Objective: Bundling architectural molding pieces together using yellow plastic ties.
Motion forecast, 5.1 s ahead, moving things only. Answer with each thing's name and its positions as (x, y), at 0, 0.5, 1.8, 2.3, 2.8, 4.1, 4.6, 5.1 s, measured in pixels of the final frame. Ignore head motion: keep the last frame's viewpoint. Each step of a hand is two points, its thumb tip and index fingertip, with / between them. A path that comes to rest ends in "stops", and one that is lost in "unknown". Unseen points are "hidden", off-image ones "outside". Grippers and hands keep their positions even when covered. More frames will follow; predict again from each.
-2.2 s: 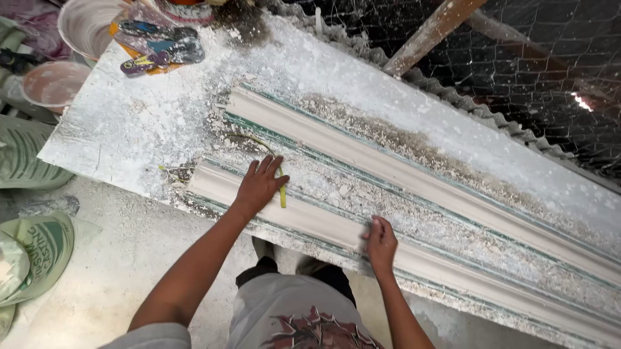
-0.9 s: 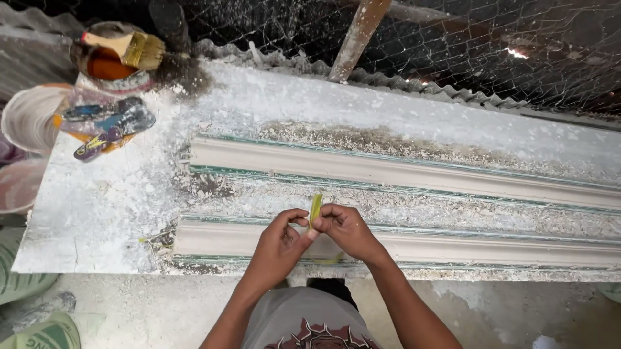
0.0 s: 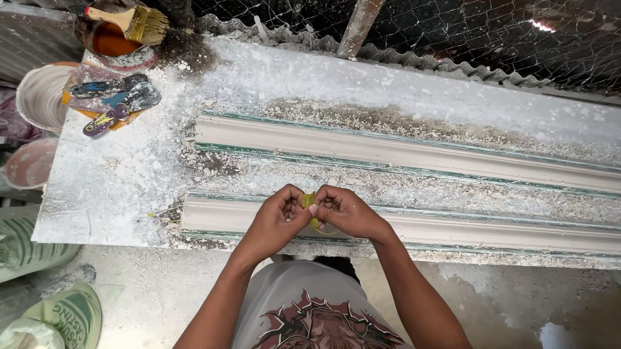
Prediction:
yellow plastic tie: (312, 213) (304, 214) (306, 223) (458, 185) (345, 211) (310, 213) (306, 216) (309, 199)
thin yellow plastic strand: hidden hidden hidden (261, 183) (272, 173) (257, 165) stops
left hand: (314, 211)/(308, 209) (298, 203)/(300, 199) (295, 204)/(292, 199) (237, 180)/(237, 181) (252, 140)/(236, 129) (306, 203)/(305, 195) (305, 204)/(308, 199) (309, 205)/(303, 207)
right hand: (313, 210)/(315, 212) (301, 206)/(301, 199) (299, 203)/(301, 199) (524, 180)/(512, 179) (363, 192)/(357, 189) (313, 204)/(313, 201) (312, 203)/(315, 199) (317, 207)/(313, 199)

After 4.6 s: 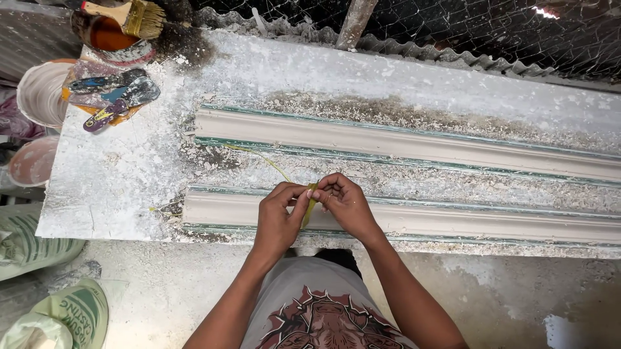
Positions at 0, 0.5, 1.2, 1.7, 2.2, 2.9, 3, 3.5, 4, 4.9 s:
yellow plastic tie: (310, 206) (312, 188) (311, 198) (314, 200) (310, 201) (401, 183) (354, 194) (306, 206) (305, 208) (358, 165)
yellow plastic tie: hidden hidden hidden hidden hidden (258, 187) (255, 180) (252, 162) stops
left hand: (308, 193)/(311, 188) (313, 194)/(306, 196) (307, 192)/(305, 191) (308, 194)/(307, 190) (294, 185)/(293, 183) (249, 139)/(249, 140) (250, 136)/(250, 135) (306, 178)/(302, 167) (304, 179)/(306, 179) (256, 154)/(258, 155)
right hand: (316, 193)/(318, 189) (320, 197)/(316, 189) (325, 187)/(326, 179) (315, 192)/(320, 179) (311, 199)/(310, 195) (442, 170)/(436, 166) (393, 168)/(385, 168) (314, 176)/(314, 173) (309, 177)/(306, 173) (413, 165)/(410, 161)

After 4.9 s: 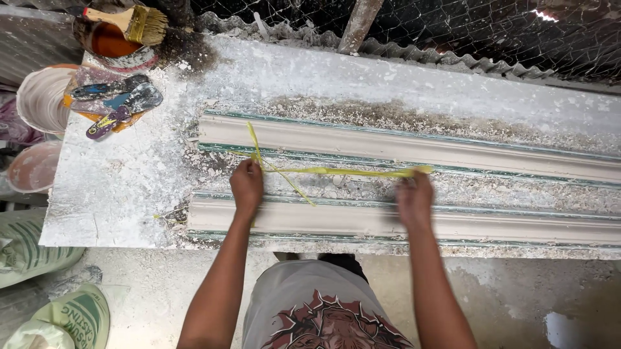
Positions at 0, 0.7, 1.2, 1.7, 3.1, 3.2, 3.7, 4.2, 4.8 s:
yellow plastic tie: (359, 173) (358, 203) (332, 229) (374, 223) (382, 234) (381, 233) (385, 255) (386, 210) (397, 201)
yellow plastic tie: (277, 171) (233, 170) (259, 182) stops
left hand: (256, 163)/(258, 163) (272, 192)/(249, 177) (336, 237)/(339, 222) (356, 220)/(365, 220) (380, 229)/(379, 237) (379, 228)/(377, 236) (369, 268)/(376, 256) (362, 235)/(358, 232) (387, 238)/(384, 234)
right hand: (414, 173)/(411, 169) (411, 174)/(405, 178) (343, 201)/(343, 205) (367, 205)/(359, 215) (377, 211)/(364, 222) (374, 209)/(363, 221) (372, 251)/(369, 254) (393, 205)/(373, 194) (381, 217)/(366, 218)

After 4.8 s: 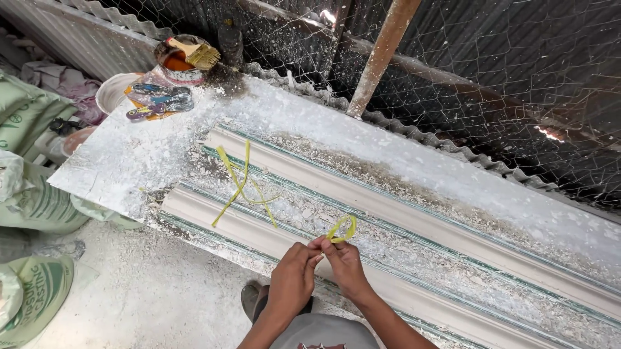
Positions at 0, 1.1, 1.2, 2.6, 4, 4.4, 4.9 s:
yellow plastic tie: (341, 230) (297, 275) (298, 274) (317, 251) (303, 251) (310, 251) (316, 256)
left hand: (317, 256)/(317, 253) (314, 291)/(315, 290) (311, 285)/(316, 282) (312, 255)/(315, 251) (301, 251)/(305, 255) (308, 247)/(310, 260) (313, 256)/(317, 267)
right hand: (325, 243)/(314, 243) (321, 291)/(316, 290) (316, 282)/(310, 280) (316, 252)/(325, 252) (306, 255)/(306, 250) (315, 254)/(317, 250) (321, 252)/(323, 249)

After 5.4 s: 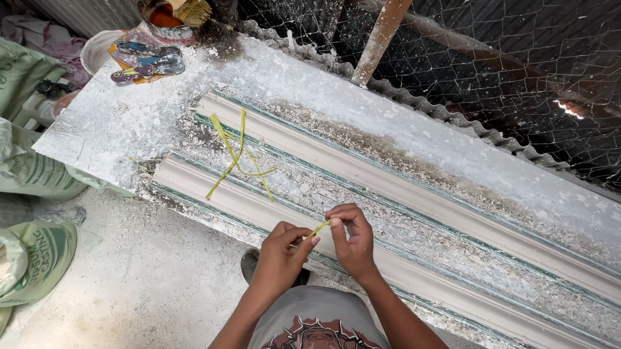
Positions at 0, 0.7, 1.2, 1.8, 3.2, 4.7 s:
yellow plastic tie: (320, 228) (316, 239) (315, 240) (326, 236) (303, 241) (316, 240)
left hand: (316, 240)/(314, 230) (302, 238)/(312, 252) (304, 238)/(312, 234) (324, 252)/(333, 249) (292, 212)/(284, 211) (305, 244)/(299, 245)
right hand: (332, 221)/(332, 219) (325, 238)/(323, 250) (332, 230)/(323, 233) (343, 232)/(342, 233) (315, 254)/(324, 252) (332, 230)/(336, 233)

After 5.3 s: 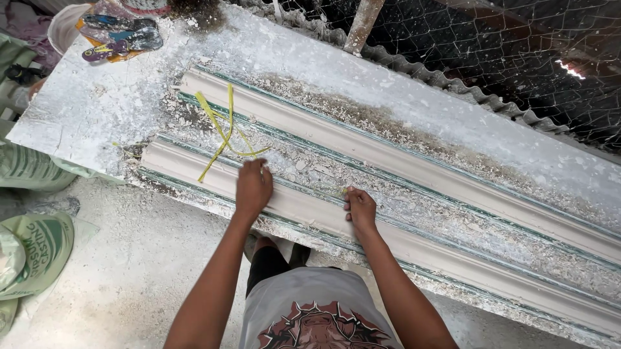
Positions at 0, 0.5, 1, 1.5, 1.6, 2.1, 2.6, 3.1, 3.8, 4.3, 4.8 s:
yellow plastic tie: (344, 192) (334, 171) stops
yellow plastic tie: (220, 131) (218, 128) (279, 172) (261, 173) (269, 174) (310, 139) (291, 162) (279, 164) (320, 147) (297, 151) hidden
left hand: (268, 166)/(268, 163) (256, 159)/(256, 156) (310, 234)/(318, 224) (273, 173)/(283, 181) (280, 174)/(289, 184) (311, 178)/(319, 187) (297, 167)/(299, 161) (266, 184)/(279, 175) (293, 187)/(294, 188) (298, 207)/(299, 197) (299, 233)/(311, 226)
right hand: (348, 190)/(346, 191) (358, 204)/(359, 195) (302, 186)/(289, 189) (328, 170)/(317, 173) (333, 169)/(321, 173) (324, 171)/(308, 164) (315, 170)/(302, 175) (297, 205)/(293, 203) (305, 183)/(293, 178) (308, 192)/(300, 193) (320, 240)/(311, 242)

